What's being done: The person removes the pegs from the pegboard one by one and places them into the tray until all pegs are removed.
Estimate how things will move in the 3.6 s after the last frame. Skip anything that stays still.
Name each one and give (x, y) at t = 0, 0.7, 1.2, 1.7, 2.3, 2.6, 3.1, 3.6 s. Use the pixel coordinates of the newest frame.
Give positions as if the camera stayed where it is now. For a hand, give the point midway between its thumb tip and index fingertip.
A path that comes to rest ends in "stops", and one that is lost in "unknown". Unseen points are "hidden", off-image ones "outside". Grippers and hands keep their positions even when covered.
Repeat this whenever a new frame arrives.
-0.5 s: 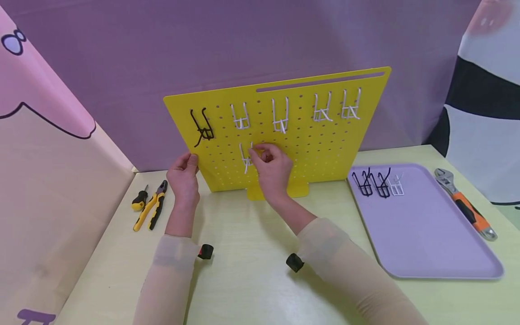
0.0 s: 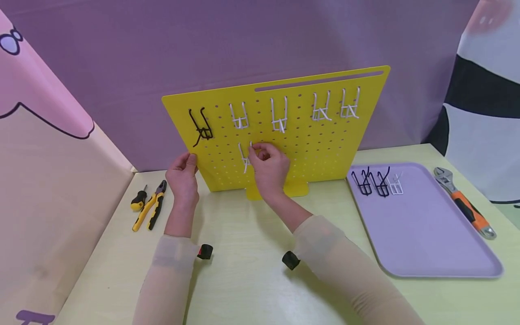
white wire peg hook: (246, 159) (245, 158) (244, 158) (243, 161) (247, 176) (263, 177) (306, 178) (355, 180)
right hand: (260, 149) (261, 149) (261, 149) (257, 152) (260, 161) (276, 162) (317, 163) (364, 161)

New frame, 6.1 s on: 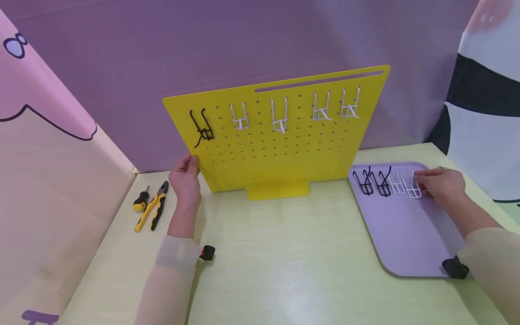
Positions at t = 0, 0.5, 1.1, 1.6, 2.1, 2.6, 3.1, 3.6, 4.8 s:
white wire peg hook: (349, 107) (349, 107) (349, 107) (349, 107) (349, 107) (349, 107) (348, 107) (349, 107) (369, 115)

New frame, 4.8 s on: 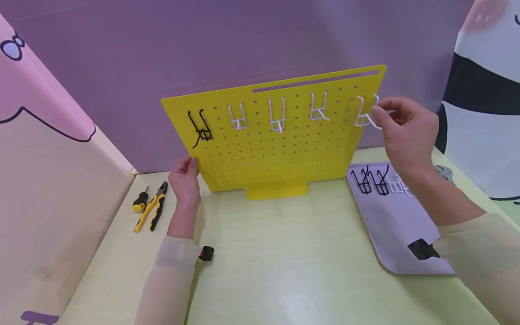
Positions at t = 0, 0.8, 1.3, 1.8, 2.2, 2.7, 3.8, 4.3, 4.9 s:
white wire peg hook: (366, 115) (387, 147) (392, 172) (401, 188) (414, 198) (418, 204) (420, 208) stops
right hand: (380, 108) (400, 140) (402, 163) (410, 179) (424, 190) (430, 197) (440, 168) (417, 147) (375, 129)

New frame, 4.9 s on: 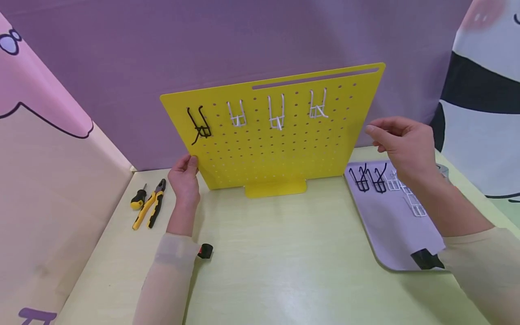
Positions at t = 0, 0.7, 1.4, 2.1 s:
right hand: (374, 127) (345, 112) (333, 99) (330, 96)

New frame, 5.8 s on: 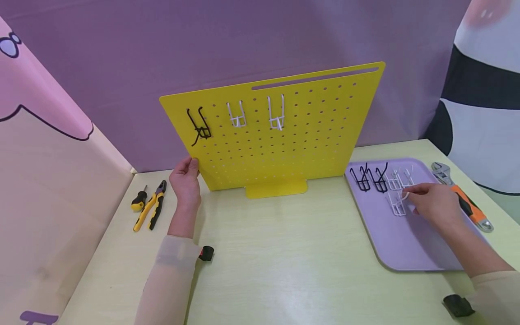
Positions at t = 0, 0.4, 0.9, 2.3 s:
right hand: (410, 193) (415, 176) (398, 149) (304, 121)

